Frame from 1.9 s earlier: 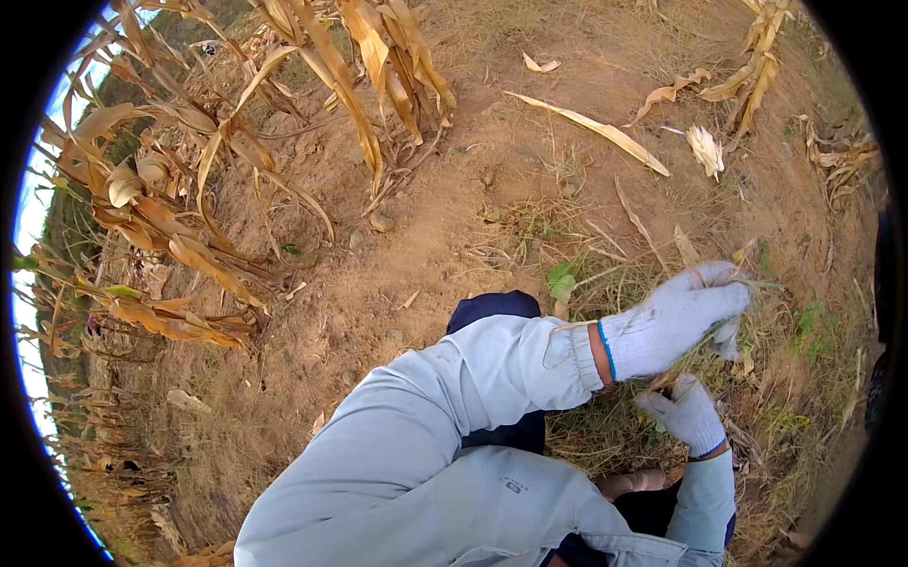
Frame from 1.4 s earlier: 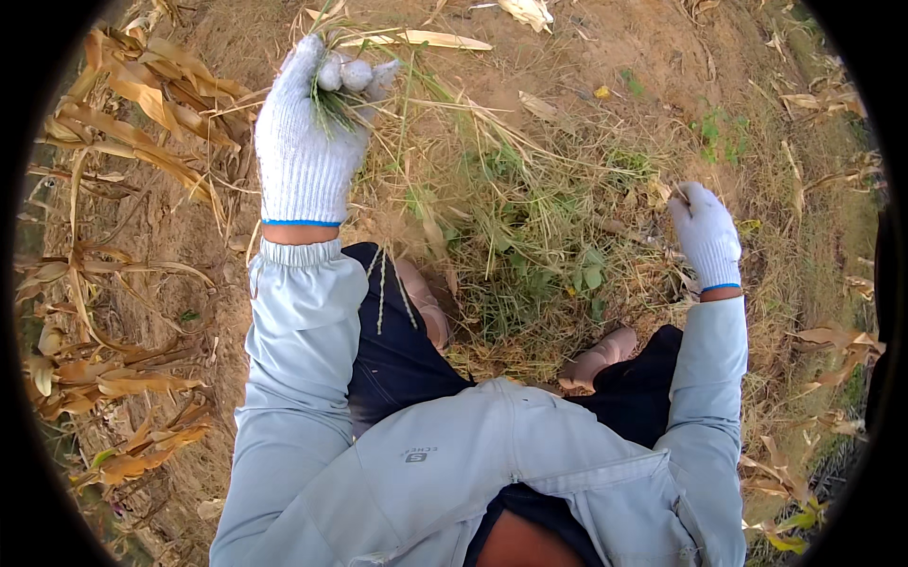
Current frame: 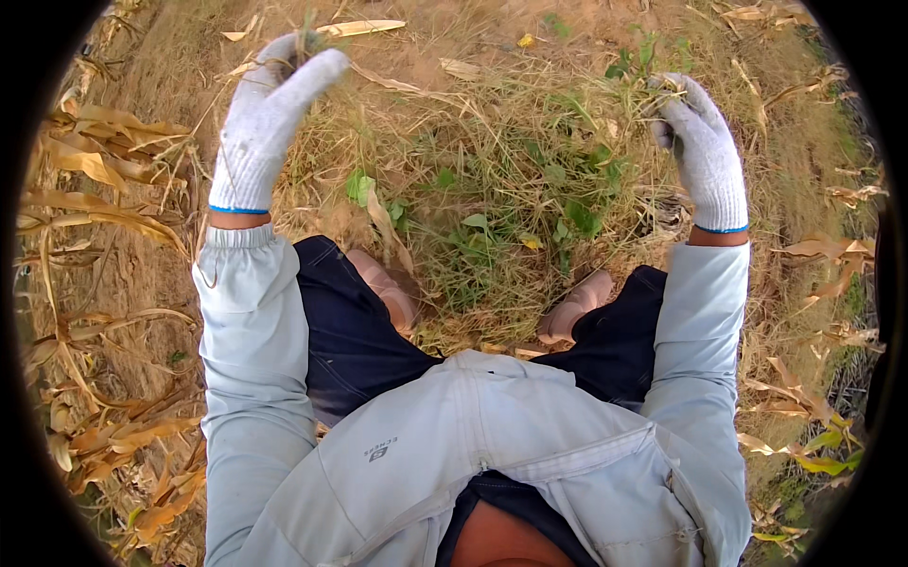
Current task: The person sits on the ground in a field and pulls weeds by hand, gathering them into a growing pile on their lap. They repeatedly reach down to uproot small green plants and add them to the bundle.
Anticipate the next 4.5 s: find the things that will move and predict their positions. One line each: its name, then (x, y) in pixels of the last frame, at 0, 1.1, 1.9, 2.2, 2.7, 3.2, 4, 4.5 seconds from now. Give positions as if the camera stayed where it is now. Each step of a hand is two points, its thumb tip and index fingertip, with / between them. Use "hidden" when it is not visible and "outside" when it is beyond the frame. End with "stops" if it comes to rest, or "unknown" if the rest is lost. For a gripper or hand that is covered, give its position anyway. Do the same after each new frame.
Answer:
bundle of grass and leafy weeds: (340, 99) (495, 121) (352, 63) (569, 162) (507, 145) (491, 108) (505, 113) (611, 144)
left hand: (337, 61)/(323, 41) (459, 47)/(486, 68) (356, 26)/(396, 45) (574, 191)/(577, 168) (454, 45)/(487, 67) (240, 34)/(256, 54) (255, 25)/(277, 23) (569, 145)/(557, 113)
right hand: (668, 99)/(655, 80) (543, 176)/(558, 140) (673, 111)/(655, 104) (681, 76)/(627, 51) (530, 187)/(556, 113) (664, 128)/(672, 115) (723, 114)/(717, 105) (715, 107)/(687, 87)

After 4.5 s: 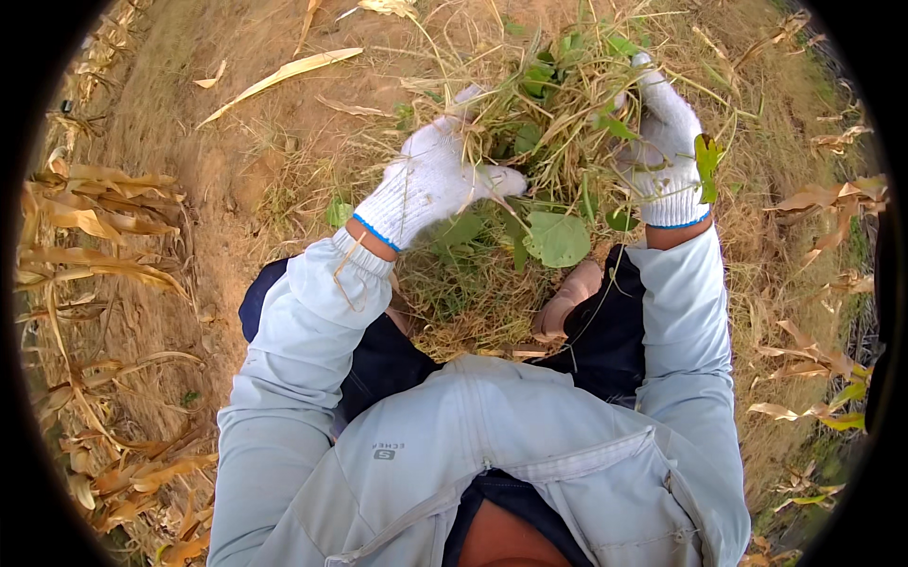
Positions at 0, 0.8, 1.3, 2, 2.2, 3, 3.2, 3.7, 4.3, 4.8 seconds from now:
bundle of grass and leafy weeds: (546, 130) (548, 140) (513, 101) (503, 129) (496, 130) (503, 133) (512, 138) (503, 160) (464, 116) (497, 111)
left hand: (500, 140)/(494, 111) (526, 176)/(519, 150) (486, 134)/(459, 150) (499, 169)/(478, 141) (495, 167)/(476, 136) (486, 150)/(459, 143) (479, 139)/(478, 136) (484, 169)/(480, 141) (418, 113)/(388, 102) (449, 130)/(431, 110)
right hand: (645, 67)/(616, 54) (647, 72)/(620, 67) (646, 80)/(654, 65) (539, 135)/(537, 111) (530, 138)/(528, 121) (585, 107)/(576, 93) (587, 116)/(592, 82) (545, 133)/(545, 110) (617, 124)/(596, 129) (631, 98)/(634, 78)

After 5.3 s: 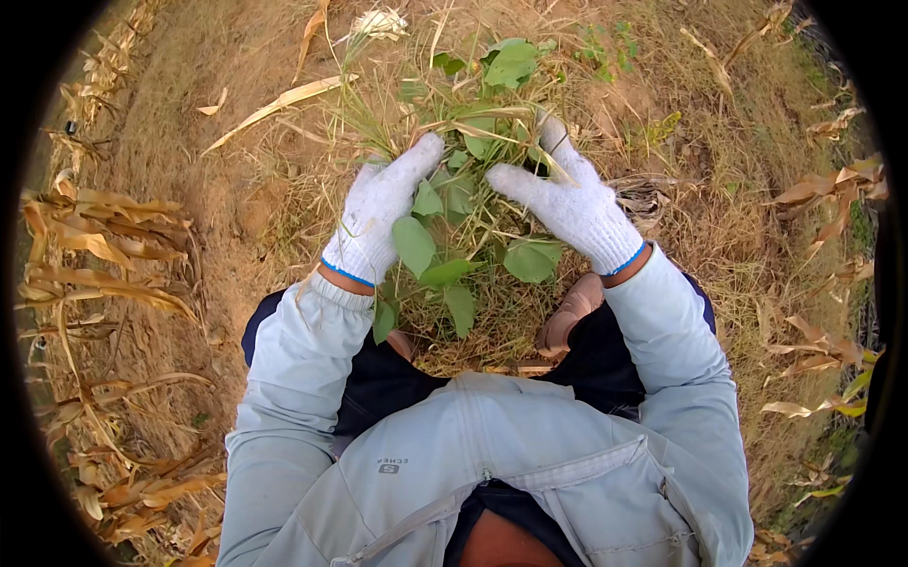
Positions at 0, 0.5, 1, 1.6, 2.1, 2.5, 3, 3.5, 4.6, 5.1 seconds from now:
bundle of grass and leafy weeds: (468, 156) (453, 148) (372, 164) (456, 175) (374, 160) (342, 168) (361, 154) (363, 150) (335, 154) (333, 164)
left hand: (436, 139)/(450, 144) (355, 122)/(370, 138) (195, 161)/(208, 178) (485, 236)/(470, 188) (315, 128)/(323, 120) (259, 134)/(277, 122) (263, 119)/(302, 106) (269, 119)/(303, 106) (229, 146)/(254, 125) (237, 142)/(259, 126)
right hand: (497, 177)/(544, 115) (600, 109)/(604, 88) (722, 131)/(726, 121) (490, 162)/(497, 132) (596, 103)/(596, 77) (565, 148)/(570, 117) (513, 191)/(510, 134) (540, 144)/(525, 117) (587, 131)/(597, 137) (548, 131)/(532, 119)

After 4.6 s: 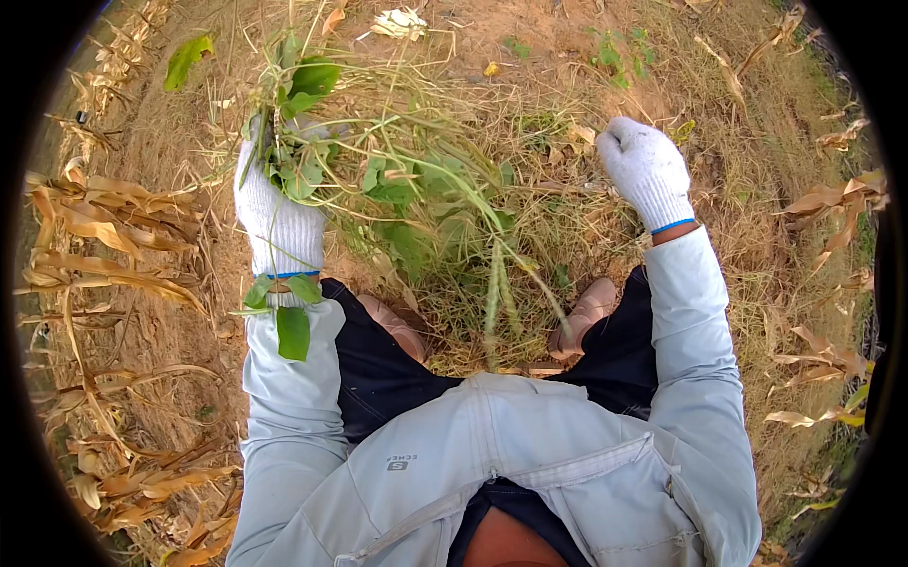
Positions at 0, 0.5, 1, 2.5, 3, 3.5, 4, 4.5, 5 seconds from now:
bundle of grass and leafy weeds: (362, 149) (359, 159) (398, 159) (378, 131) (385, 116) (330, 141) (319, 133) (288, 158) (415, 207)
left hand: (253, 136)/(280, 116) (262, 132)/(284, 118) (326, 119)/(350, 106) (321, 123)/(327, 101) (341, 137)/(341, 120) (263, 143)/(247, 123) (253, 161)/(233, 138) (188, 138)/(204, 126) (403, 183)/(364, 173)
right hand: (608, 137)/(617, 143) (574, 136)/(558, 123) (521, 184)/(518, 158) (451, 256)/(459, 178) (428, 227)/(434, 230) (520, 181)/(520, 170) (625, 119)/(627, 112) (664, 135)/(669, 120) (592, 195)/(589, 157)

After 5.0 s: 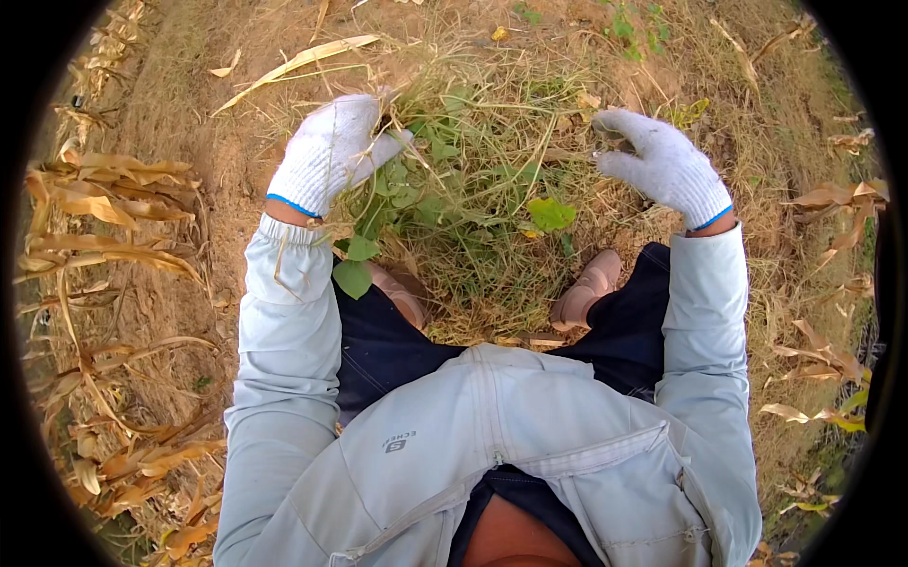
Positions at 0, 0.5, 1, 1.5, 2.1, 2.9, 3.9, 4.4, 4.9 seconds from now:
bundle of grass and leafy weeds: (418, 163) (470, 147) (451, 134) (409, 125) (415, 120) (567, 97) (616, 76) (523, 91) (519, 107)
left hand: (407, 138)/(366, 127) (464, 115)/(454, 92) (403, 99)/(419, 82) (380, 112)/(386, 86) (407, 109)/(388, 55) (419, 68)/(427, 68) (483, 114)/(500, 126) (428, 75)/(512, 89) (523, 129)/(500, 125)
right hand: (608, 159)/(605, 121) (616, 121)/(622, 90) (597, 127)/(604, 100) (597, 113)/(605, 96) (645, 103)/(638, 89) (608, 98)/(602, 105) (683, 65)/(674, 63) (559, 118)/(555, 145) (491, 210)/(513, 167)

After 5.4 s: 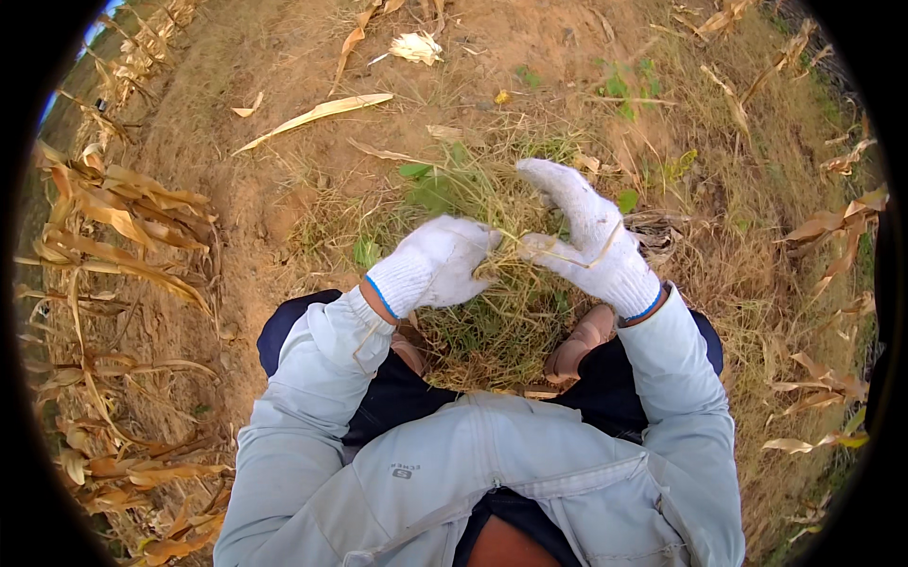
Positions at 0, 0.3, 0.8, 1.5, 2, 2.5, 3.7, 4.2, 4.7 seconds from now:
bundle of grass and leafy weeds: (497, 234) (499, 227) (439, 180) (491, 159) (458, 148) (413, 162) (480, 229) stops
left hand: (492, 279)/(486, 251) (483, 249)/(487, 219) (411, 189)/(415, 171) (446, 208)/(462, 190) (440, 186)/(446, 167) (332, 179)/(360, 156) (370, 129)/(374, 116) (442, 271)/(440, 230) (446, 193)/(434, 157)
right hand: (524, 235)/(528, 171) (540, 214)/(514, 211) (480, 265)/(492, 209) (557, 119)/(566, 95) (549, 124)/(548, 82) (449, 248)/(469, 167) (641, 116)/(632, 98) (543, 195)/(541, 176) (552, 221)/(556, 206)

